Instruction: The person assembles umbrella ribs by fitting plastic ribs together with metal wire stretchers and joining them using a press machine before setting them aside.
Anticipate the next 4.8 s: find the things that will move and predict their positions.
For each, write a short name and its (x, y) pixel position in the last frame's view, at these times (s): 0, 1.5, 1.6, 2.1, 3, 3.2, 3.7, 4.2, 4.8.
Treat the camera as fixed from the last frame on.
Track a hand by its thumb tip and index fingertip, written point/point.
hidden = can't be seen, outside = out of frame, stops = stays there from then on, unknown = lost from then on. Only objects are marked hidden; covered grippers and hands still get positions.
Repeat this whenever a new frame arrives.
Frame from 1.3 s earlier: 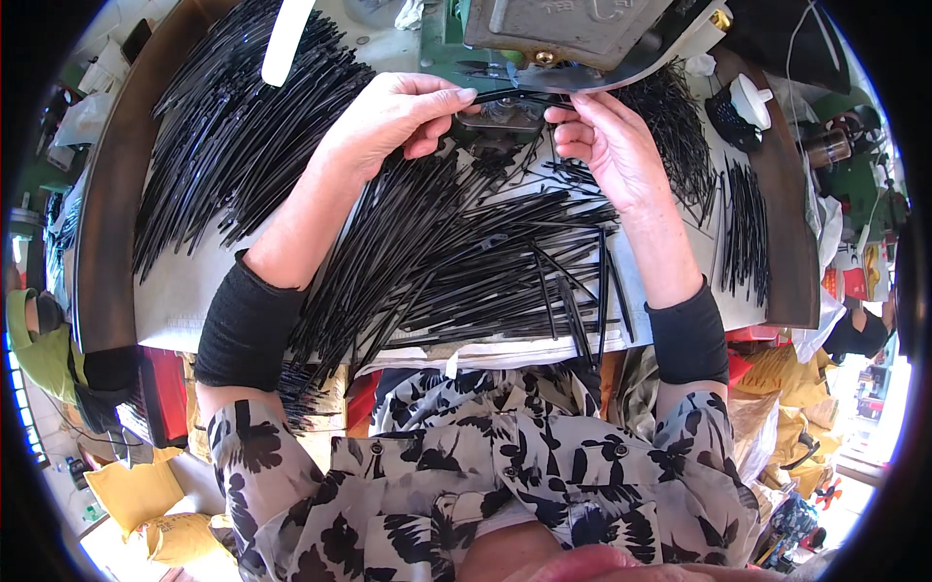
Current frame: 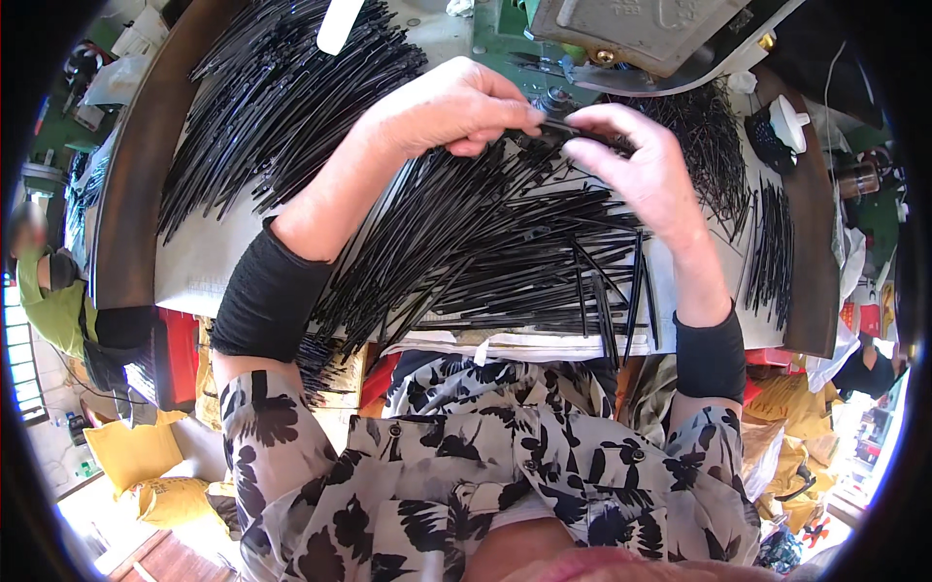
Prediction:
black folding umbrella rib assembly: (582, 135) (579, 199) (580, 198) (578, 203) (578, 192) (576, 194) (591, 201) (579, 204) (576, 205)
left hand: (546, 119)/(532, 134) (482, 134)/(479, 123) (505, 127)/(503, 113) (531, 102)/(542, 97) (547, 92)/(555, 82) (552, 85)/(555, 83) (554, 88)/(551, 106) (559, 94)/(554, 124) (559, 92)/(554, 125)
right hand: (584, 143)/(582, 123) (575, 184)/(551, 159) (575, 184)/(550, 156) (572, 185)/(550, 160) (577, 170)/(554, 142) (573, 168)/(553, 146) (580, 146)/(568, 143) (568, 136)/(556, 134) (570, 133)/(557, 129)

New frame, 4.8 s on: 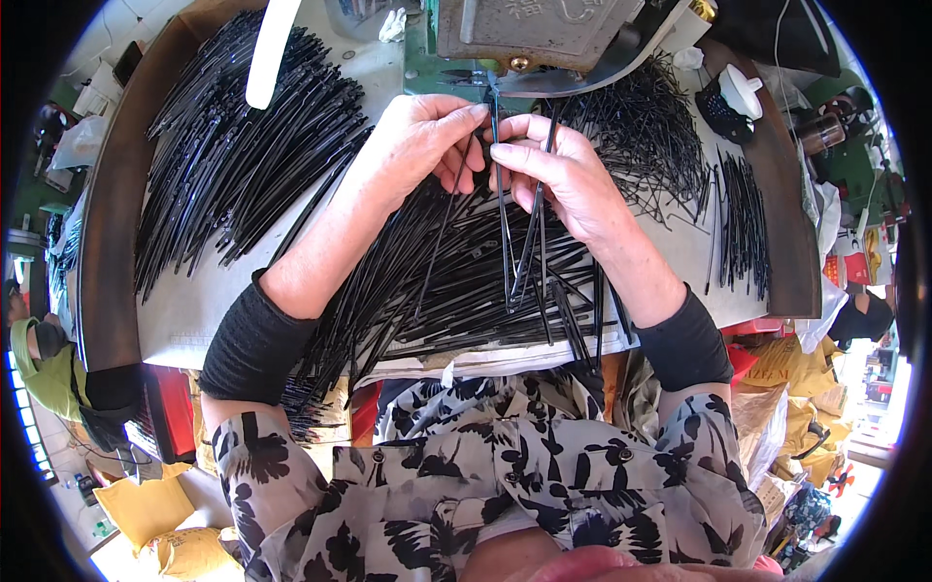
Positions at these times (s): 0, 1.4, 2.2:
black folding umbrella rib assembly: (521, 215) (532, 211) (726, 215)
thin metal wire stretcher: (444, 223) (452, 259) hidden
left hand: (487, 106)/(488, 140) (478, 113)/(467, 140) (488, 133)/(479, 154)
right hand: (504, 145)/(493, 143) (498, 136)/(486, 159) (727, 210)/(745, 187)

